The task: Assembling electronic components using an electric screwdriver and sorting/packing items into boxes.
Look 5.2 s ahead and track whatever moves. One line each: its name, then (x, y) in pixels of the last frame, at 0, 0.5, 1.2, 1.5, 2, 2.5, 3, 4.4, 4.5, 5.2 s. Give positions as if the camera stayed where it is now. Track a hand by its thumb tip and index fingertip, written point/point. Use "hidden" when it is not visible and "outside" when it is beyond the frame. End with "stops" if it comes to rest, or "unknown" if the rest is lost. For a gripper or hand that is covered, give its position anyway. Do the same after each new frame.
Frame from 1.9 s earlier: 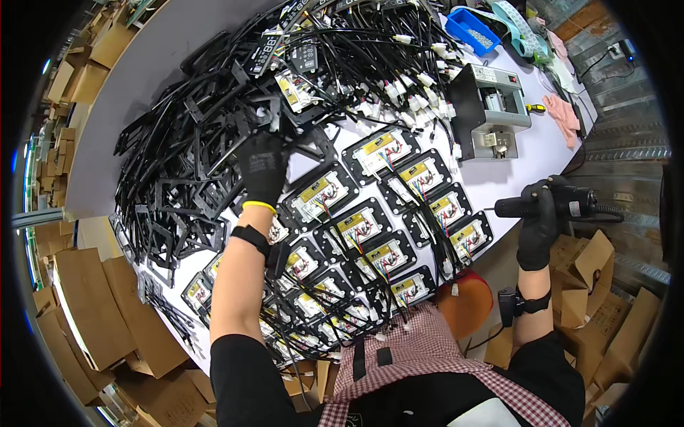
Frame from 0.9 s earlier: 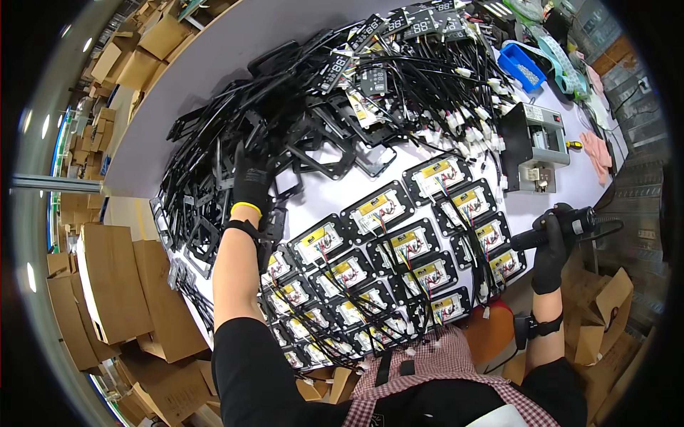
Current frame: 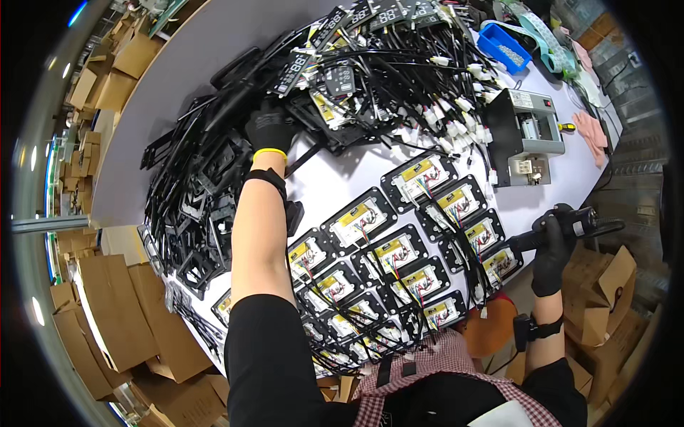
black electric screwdriver: (556, 230) (563, 231) (574, 227) (574, 219) (579, 246) (564, 274) (538, 246) (456, 99) (446, 103) (437, 112)
grey metal screw feeder: (524, 136) (524, 136) (524, 136) (524, 136) (531, 133) (606, 160) (568, 226) (294, 182) (288, 183) (287, 160)
bunch of black plastic frames: (291, 130) (314, 132) (323, 128) (323, 128) (323, 128) hidden hidden hidden hidden hidden
left hand: (297, 126)/(289, 111) (321, 164)/(322, 150) (282, 162)/(275, 151) (458, 156)/(455, 146) (523, 151)/(520, 132) (595, 163)/(596, 136) (534, 255)/(538, 241) (284, 204)/(263, 193) (282, 203)/(261, 192) (283, 185)/(265, 172)
right hand: (548, 220)/(555, 207) (558, 221)/(565, 209) (570, 216)/(575, 205) (569, 206)/(572, 199) (574, 235)/(576, 230) (563, 270)/(560, 256) (547, 239)/(544, 221) (442, 86)/(425, 68) (431, 90)/(416, 73) (418, 102)/(408, 88)

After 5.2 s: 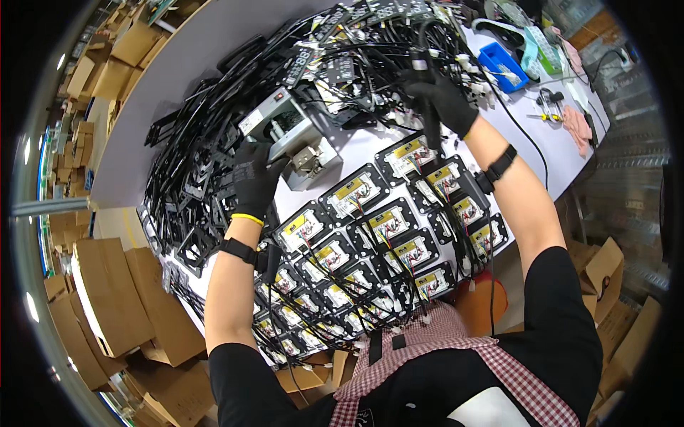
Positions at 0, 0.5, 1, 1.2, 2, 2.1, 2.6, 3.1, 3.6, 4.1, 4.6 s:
black electric screwdriver: (426, 98) (370, 116) (308, 133) (305, 141) (338, 193) (341, 193) (348, 225) (330, 153) (426, 205) (389, 249) (378, 266)
left hand: (285, 160)/(270, 147) (294, 152)/(277, 143) (331, 226)/(329, 217) (353, 223)/(351, 212) (399, 212)/(380, 186) (399, 211)/(381, 186) (368, 215)/(370, 190) (398, 217)/(374, 185) (434, 258)/(419, 223) unknown
right hand: (410, 89)/(401, 77) (340, 113)/(345, 92) (291, 168)/(286, 153) (282, 161)/(280, 144) (322, 198)/(321, 182) (326, 197)/(324, 182) (334, 203)/(329, 186) (305, 152)/(305, 129) (416, 196)/(418, 183) (373, 252)/(378, 239) (357, 279)/(359, 273)

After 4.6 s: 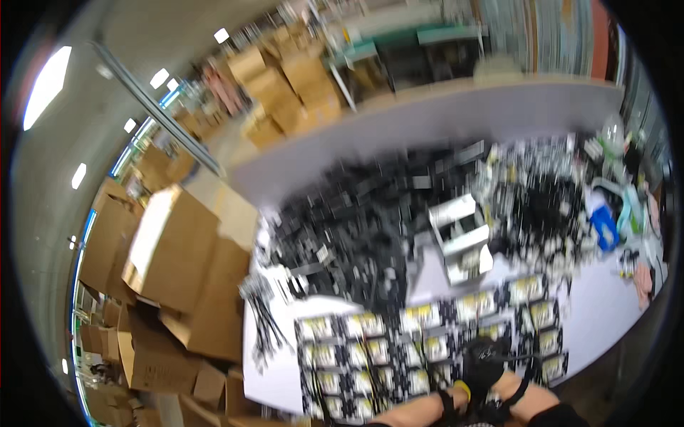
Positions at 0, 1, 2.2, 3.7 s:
black electric screwdriver: (489, 355) (601, 319) hidden hidden
right hand: (467, 361)/(471, 357) (599, 305)/(605, 303) (526, 270)/(519, 259) outside

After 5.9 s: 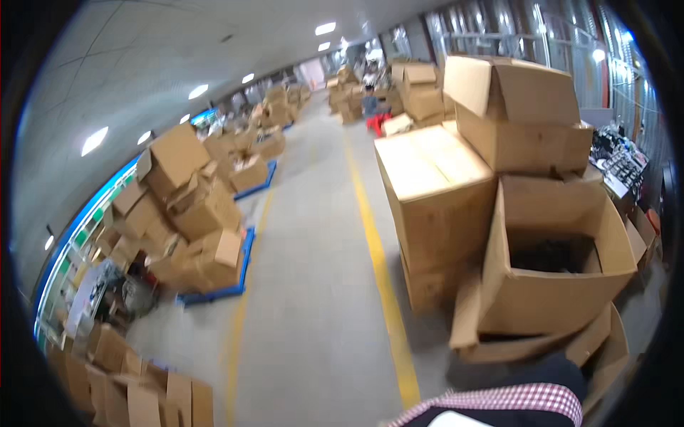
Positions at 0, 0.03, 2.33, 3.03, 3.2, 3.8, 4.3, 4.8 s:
left hand: outside outside/(273, 424) (294, 140)/(294, 141) (306, 123)/(306, 124) (308, 120)/(308, 121) (329, 110)/(329, 111) (342, 101)/(342, 102) (343, 97)/(344, 98)
right hand: (452, 390)/(442, 393) (439, 386)/(430, 389) (348, 129)/(348, 130) (348, 114)/(349, 115) (347, 115)/(347, 115) (360, 99)/(360, 100) (366, 98)/(366, 99) (369, 90)/(368, 91)

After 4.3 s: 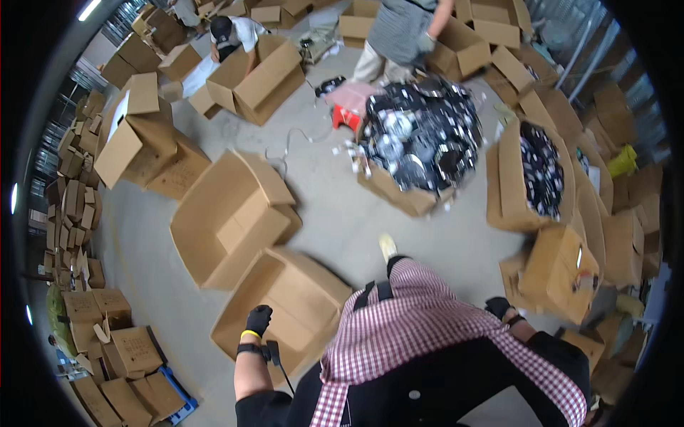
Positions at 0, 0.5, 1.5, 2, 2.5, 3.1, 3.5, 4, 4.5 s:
left hand: (274, 315)/(275, 317) (220, 236)/(223, 234) (252, 111)/(251, 114) (234, 103)/(237, 107) (234, 102)/(238, 106) (228, 107)/(231, 109) (234, 99)/(234, 101) (237, 117)/(238, 120) (241, 105)/(241, 109)
right hand: (489, 307)/(490, 308) (399, 152)/(394, 153) (310, 116)/(321, 125) (263, 93)/(266, 102) (259, 98)/(260, 106) (248, 101)/(250, 105) (250, 103)/(251, 106) (250, 104)/(249, 110) (254, 95)/(256, 103)

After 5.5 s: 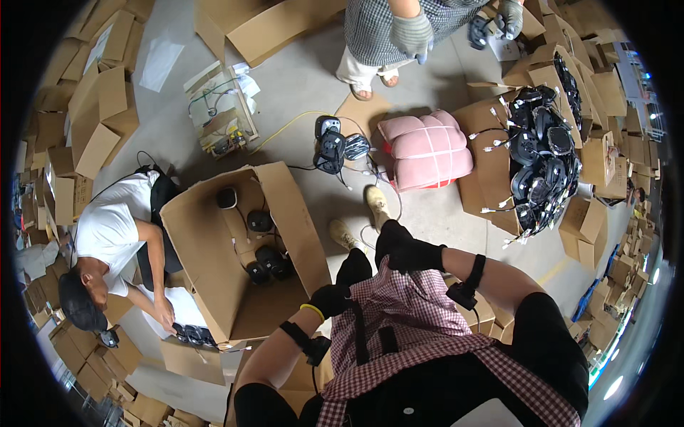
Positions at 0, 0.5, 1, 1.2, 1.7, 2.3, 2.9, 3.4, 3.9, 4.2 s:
black display unit with cable: (331, 147) (331, 147) (331, 147) (331, 147) (331, 147) (312, 174) (302, 186) (313, 170) (320, 173) (301, 179)
glossy black display unit with cable: (356, 147) (356, 147) (356, 147) (356, 147) (356, 147) (356, 147) (343, 151) (348, 145) (322, 162) (329, 164)
left hand: (354, 308)/(347, 294) (367, 323)/(367, 324) (367, 295)/(369, 295) (364, 251)/(362, 244) (338, 206)/(337, 201) (327, 184)/(332, 180) (322, 189)/(323, 183) (323, 182)/(329, 179) (332, 178)/(337, 173) (330, 187)/(330, 179)
right hand: (389, 267)/(392, 270) (395, 250)/(391, 241) (384, 255)/(386, 254) (374, 237)/(375, 237) (334, 170)/(332, 163) (348, 188)/(343, 185) (362, 158)/(366, 155) (366, 147)/(368, 149) (346, 177)/(340, 175) (342, 192)/(338, 190)

